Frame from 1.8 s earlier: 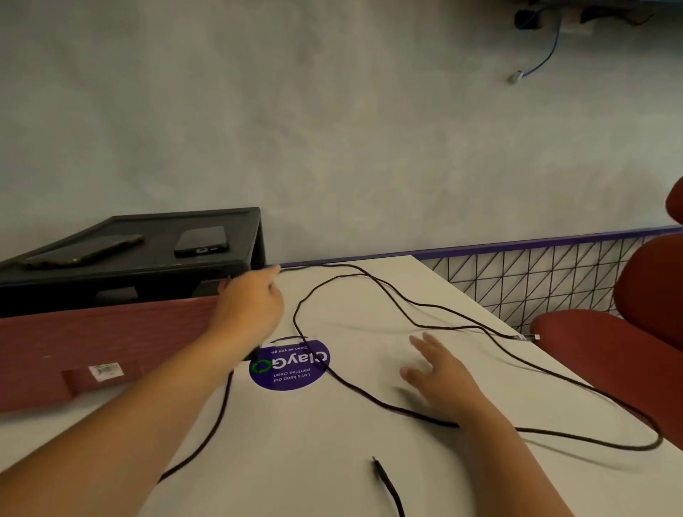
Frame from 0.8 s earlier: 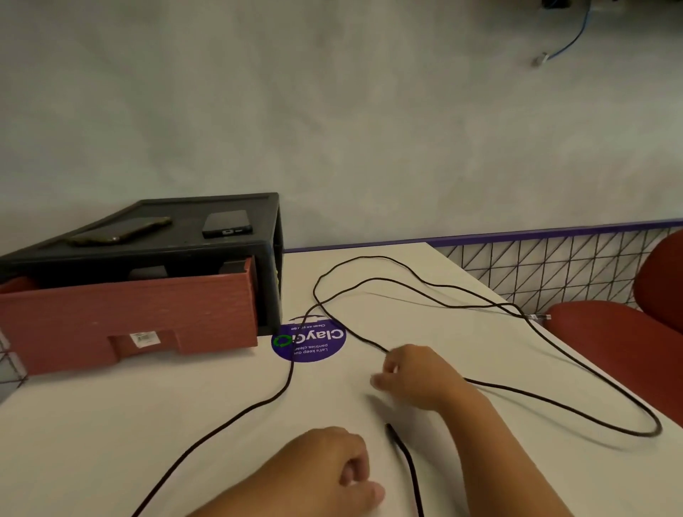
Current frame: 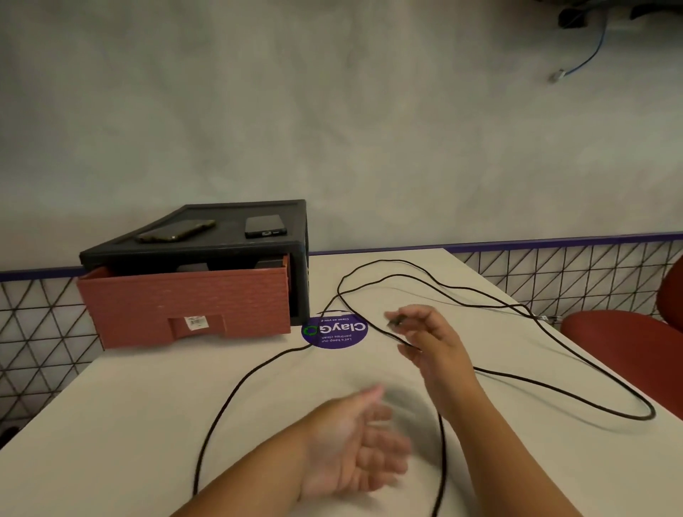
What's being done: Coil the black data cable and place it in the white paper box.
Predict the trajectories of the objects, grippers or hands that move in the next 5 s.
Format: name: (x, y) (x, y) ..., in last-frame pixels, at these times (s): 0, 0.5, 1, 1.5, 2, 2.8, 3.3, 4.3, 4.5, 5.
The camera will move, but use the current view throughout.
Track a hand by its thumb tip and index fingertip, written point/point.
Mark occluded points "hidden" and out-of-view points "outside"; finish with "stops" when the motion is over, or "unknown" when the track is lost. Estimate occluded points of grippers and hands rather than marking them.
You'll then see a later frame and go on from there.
black data cable: (368, 322) (380, 328) (360, 318) (340, 314) (332, 313) (358, 328) (338, 313) (349, 341) (355, 345) (364, 327)
left hand: (386, 385)/(399, 421) (317, 328)/(322, 337) (288, 322)/(308, 338) (184, 306)/(201, 292) (269, 333)/(284, 313) (283, 355)/(302, 378) (226, 311)/(266, 290) (277, 332)/(286, 305) (294, 342)/(297, 347) (251, 331)/(267, 345)
right hand: (402, 332)/(397, 318) (347, 383)/(351, 368) (376, 353)/(377, 331) (385, 336)/(379, 346) (304, 426)/(319, 438) (439, 358)/(423, 332) (327, 343)/(326, 365) (303, 379)/(317, 379) (365, 351)/(369, 354) (408, 343)/(394, 329)

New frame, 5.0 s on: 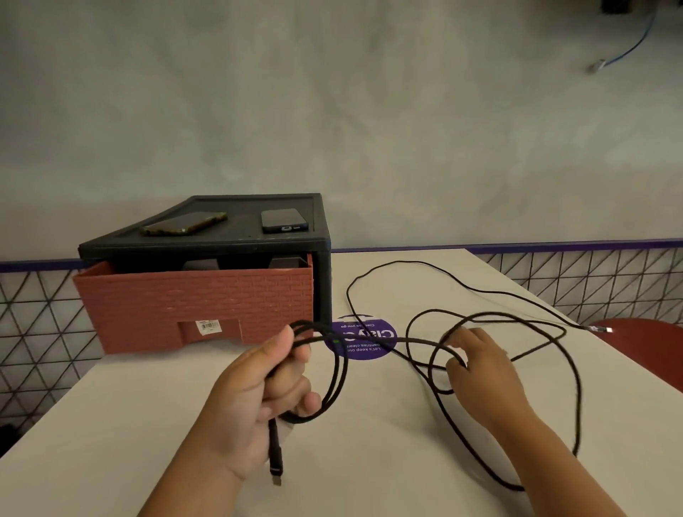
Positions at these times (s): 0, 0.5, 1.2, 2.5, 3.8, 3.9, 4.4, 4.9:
black data cable: (411, 341) (397, 345) (409, 312) (383, 425) (387, 406) (383, 409) (377, 409) (389, 398)
left hand: (298, 354)/(308, 366) (233, 326)/(264, 317) (134, 333)/(172, 309) (342, 348)/(349, 378) (369, 382)/(372, 365) (363, 374)/(368, 359) (347, 356)/(345, 353) (373, 370)/(372, 391)
right hand: (452, 357)/(436, 340) (443, 401)/(438, 394) (535, 338)/(543, 328) (368, 356)/(346, 344) (386, 335)/(378, 350) (378, 340)/(369, 356) (368, 344)/(359, 359) (403, 326)/(390, 337)

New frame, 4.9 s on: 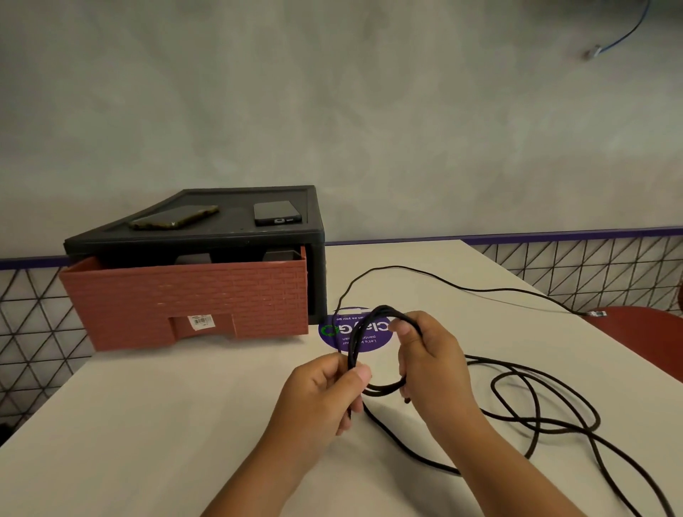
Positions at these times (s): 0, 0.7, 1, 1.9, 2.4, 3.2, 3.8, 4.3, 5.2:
black data cable: (384, 390) (317, 348) (313, 344) (343, 359) (383, 383) (291, 324) (272, 304) (288, 313) (207, 329)
left hand: (368, 362)/(367, 384) (250, 319)/(294, 294) (259, 323)/(291, 294) (351, 359)/(352, 353) (364, 391)/(376, 399) (228, 317)/(279, 290) (105, 343)/(135, 305) (80, 364)/(70, 341) (129, 324)/(166, 297)
right hand: (399, 317)/(385, 329) (362, 345)/(356, 371) (372, 338)/(382, 366) (370, 377)/(364, 385) (392, 340)/(396, 354) (425, 369)/(402, 343) (519, 356)/(504, 357) (658, 298)/(649, 288) (414, 297)/(369, 293)

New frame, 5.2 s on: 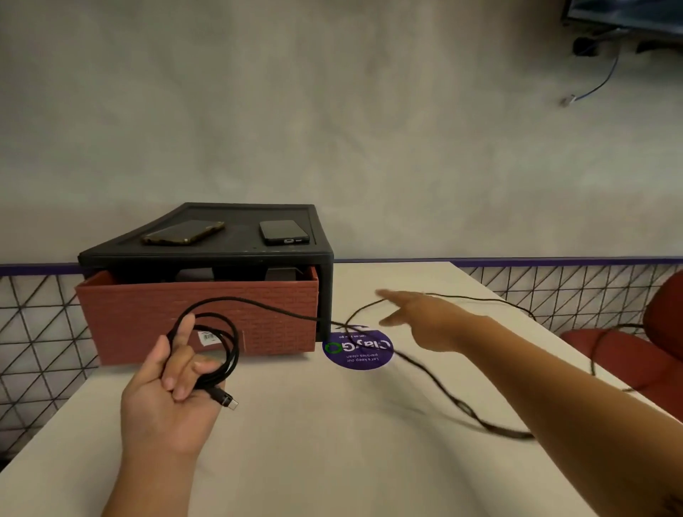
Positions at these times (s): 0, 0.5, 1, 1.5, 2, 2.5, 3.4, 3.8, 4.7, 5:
black data cable: (235, 346) (227, 348) (268, 345) (351, 390) (345, 357) (314, 362) (326, 366) (370, 391) (337, 367) (318, 358)
left hand: (168, 341)/(195, 315) (155, 345)/(182, 312) (208, 332)/(238, 310) (315, 337)/(316, 368) (342, 356)/(345, 390) (272, 339)/(299, 315) (338, 363)/(349, 361) (352, 376)/(359, 383) (277, 340)/(304, 327) (323, 374)/(319, 312)
right hand: (418, 318)/(375, 313) (439, 424)/(437, 414) (354, 355)/(366, 314) (346, 333)/(326, 353) (360, 325)/(356, 356) (355, 374)/(361, 390) (346, 394)/(338, 401) (376, 342)/(362, 335) (350, 351)/(343, 368) (338, 384)/(329, 349)

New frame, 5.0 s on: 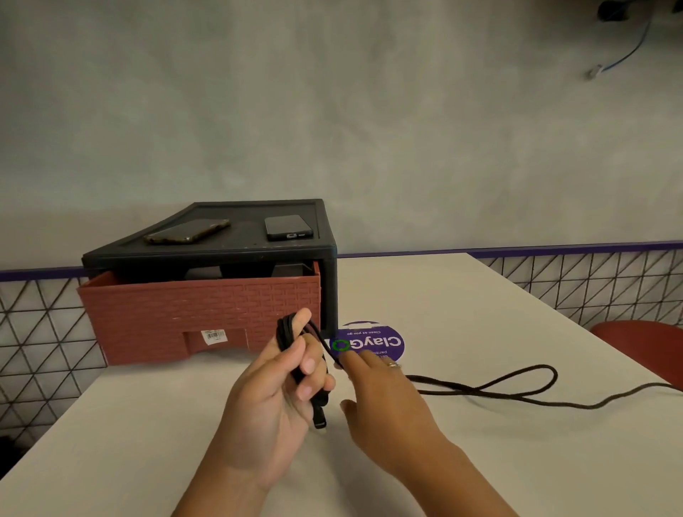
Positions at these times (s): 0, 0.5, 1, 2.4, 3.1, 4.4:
black data cable: (315, 357) (322, 367) (353, 389) (341, 395) (347, 350) (294, 349)
left hand: (307, 376)/(314, 308) (273, 317)/(312, 313) (334, 361)/(364, 370) (362, 369)/(359, 394) (343, 357)/(337, 382) (270, 332)/(283, 329)
right hand: (339, 384)/(330, 347) (407, 339)/(397, 349) (419, 319)/(418, 306) (331, 370)/(351, 378) (466, 315)/(450, 300) (456, 299)/(427, 297)

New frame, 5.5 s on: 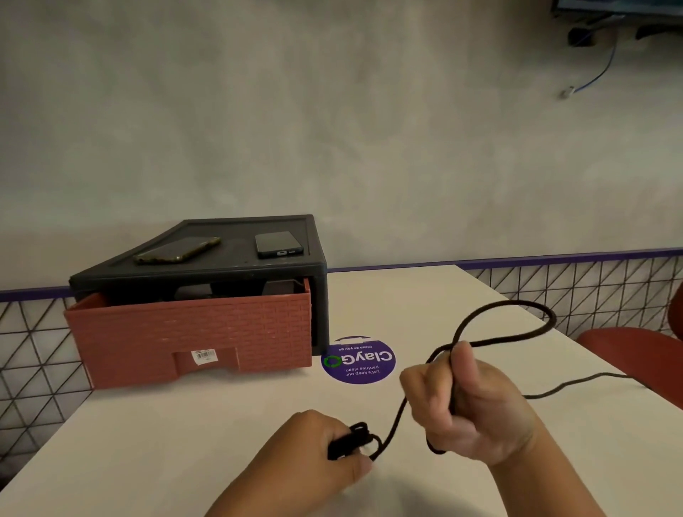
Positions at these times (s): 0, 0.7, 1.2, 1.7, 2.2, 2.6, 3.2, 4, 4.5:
black data cable: (361, 435) (191, 352) (327, 405) (292, 375) (287, 368) (256, 363) (301, 372) (307, 379) (236, 372)
left hand: (370, 451)/(353, 471) (214, 348)/(211, 366) (321, 427)/(303, 444) (247, 382)/(239, 388) (242, 344)/(251, 362) (194, 357)/(204, 357) (262, 350)/(266, 367) (246, 345)/(272, 357) (176, 356)/(165, 387)
right hand: (423, 335)/(385, 382) (493, 332)/(477, 332) (525, 321)/(507, 296) (445, 322)/(449, 299) (420, 325)/(409, 311) (440, 351)/(423, 360) (557, 326)/(552, 304) (408, 352)/(401, 358) (395, 458)/(400, 478)

